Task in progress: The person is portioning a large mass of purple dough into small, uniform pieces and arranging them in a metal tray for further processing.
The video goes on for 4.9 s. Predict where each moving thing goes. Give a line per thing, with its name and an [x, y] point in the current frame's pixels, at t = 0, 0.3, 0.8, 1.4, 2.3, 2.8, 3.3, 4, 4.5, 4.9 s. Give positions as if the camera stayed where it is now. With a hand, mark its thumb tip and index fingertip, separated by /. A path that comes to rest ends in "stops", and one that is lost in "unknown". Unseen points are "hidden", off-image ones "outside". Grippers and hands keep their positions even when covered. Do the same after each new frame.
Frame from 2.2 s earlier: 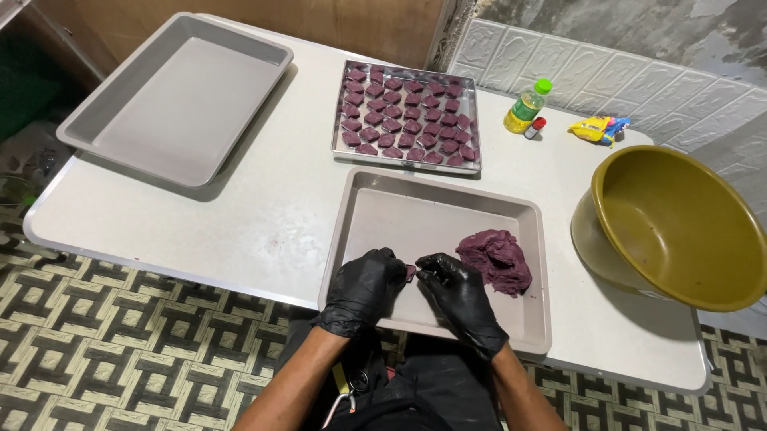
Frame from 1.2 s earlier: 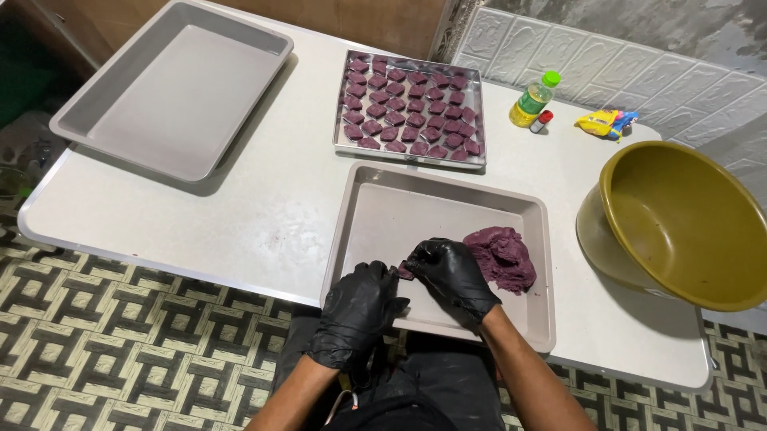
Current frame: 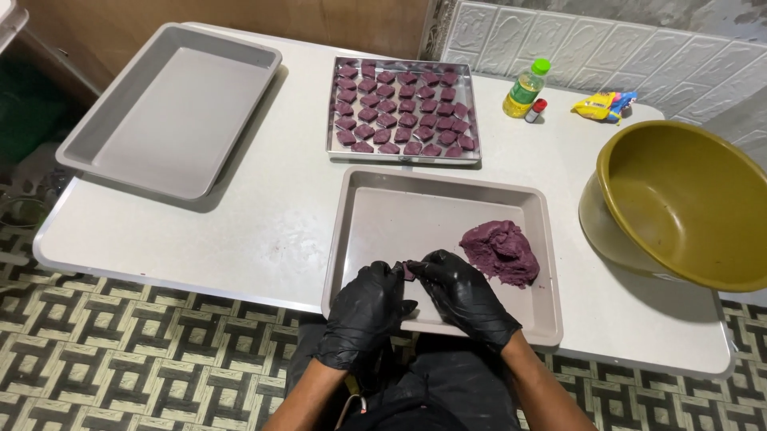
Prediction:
left hand: [414, 307]/[401, 269] [400, 293]/[397, 270] [399, 285]/[399, 271] [403, 283]/[402, 264] [399, 271]/[403, 251] [398, 274]/[406, 246] [399, 265]/[406, 242] [405, 275]/[405, 265] [406, 277]/[401, 258] [402, 279]/[395, 255]
right hand: [417, 278]/[411, 271] [401, 272]/[406, 259] [408, 268]/[410, 265] [409, 268]/[409, 270] [414, 270]/[416, 266] [408, 276]/[408, 261] [405, 269]/[402, 264] [423, 283]/[418, 272] [415, 275]/[418, 274] [401, 263]/[410, 245]

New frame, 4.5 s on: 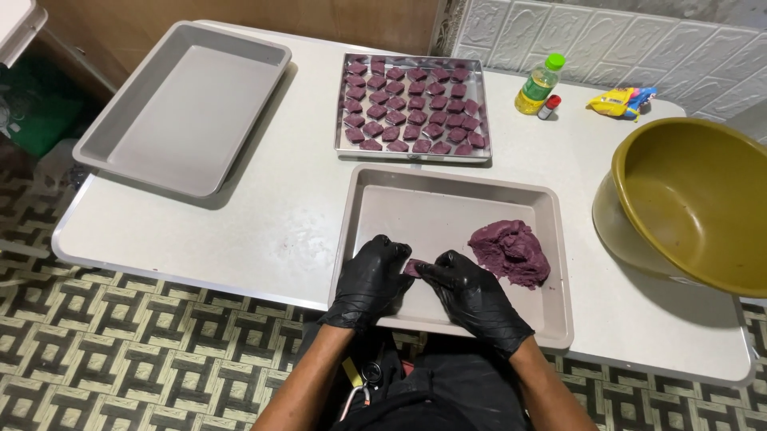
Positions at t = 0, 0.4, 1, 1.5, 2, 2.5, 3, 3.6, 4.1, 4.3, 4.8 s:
small purple dough piece: [415, 268] [407, 268] [410, 268] [412, 265] [413, 264] [414, 263] [414, 263] [414, 260] [410, 265] [410, 269] [440, 219]
small diamond-shaped metal cutter: [412, 268] [405, 265] [408, 267] [411, 264] [412, 264] [413, 263] [407, 251] [404, 238] stops
left hand: [413, 276]/[409, 258] [409, 279]/[403, 254] [408, 280]/[405, 260] [406, 278]/[402, 262] [403, 276]/[398, 271] [404, 273]/[400, 269] [411, 249]/[409, 233] [397, 235]/[394, 230] stops
right hand: [422, 275]/[425, 274] [409, 263]/[418, 244] [410, 259]/[416, 253] [418, 257]/[420, 258] [414, 277]/[416, 262] [413, 275]/[418, 259] [416, 261]/[421, 242] [410, 269]/[410, 247] [411, 266]/[410, 260] [412, 272]/[414, 266] [413, 269]/[410, 267]

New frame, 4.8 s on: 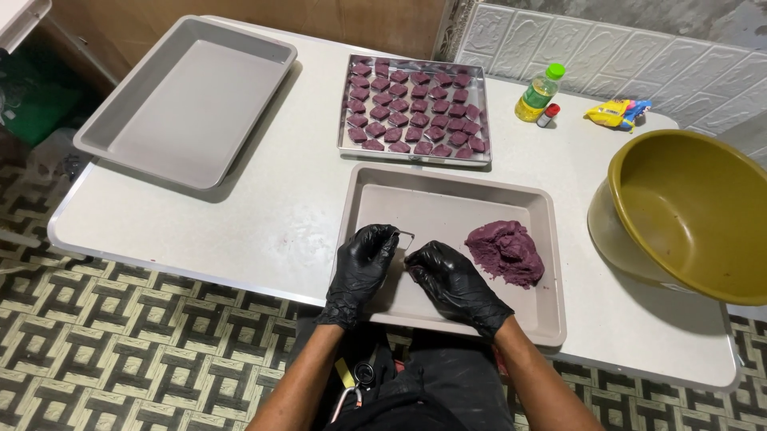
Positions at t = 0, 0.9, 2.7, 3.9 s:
small purple dough piece: [440, 220] [493, 135] [470, 92] hidden
small diamond-shaped metal cutter: [405, 241] [411, 253] hidden [412, 260]
left hand: [397, 237]/[394, 231] [406, 250]/[405, 247] unknown
right hand: [413, 268]/[410, 266] [493, 129]/[493, 116] [474, 92]/[468, 84] [514, 253]/[520, 234]

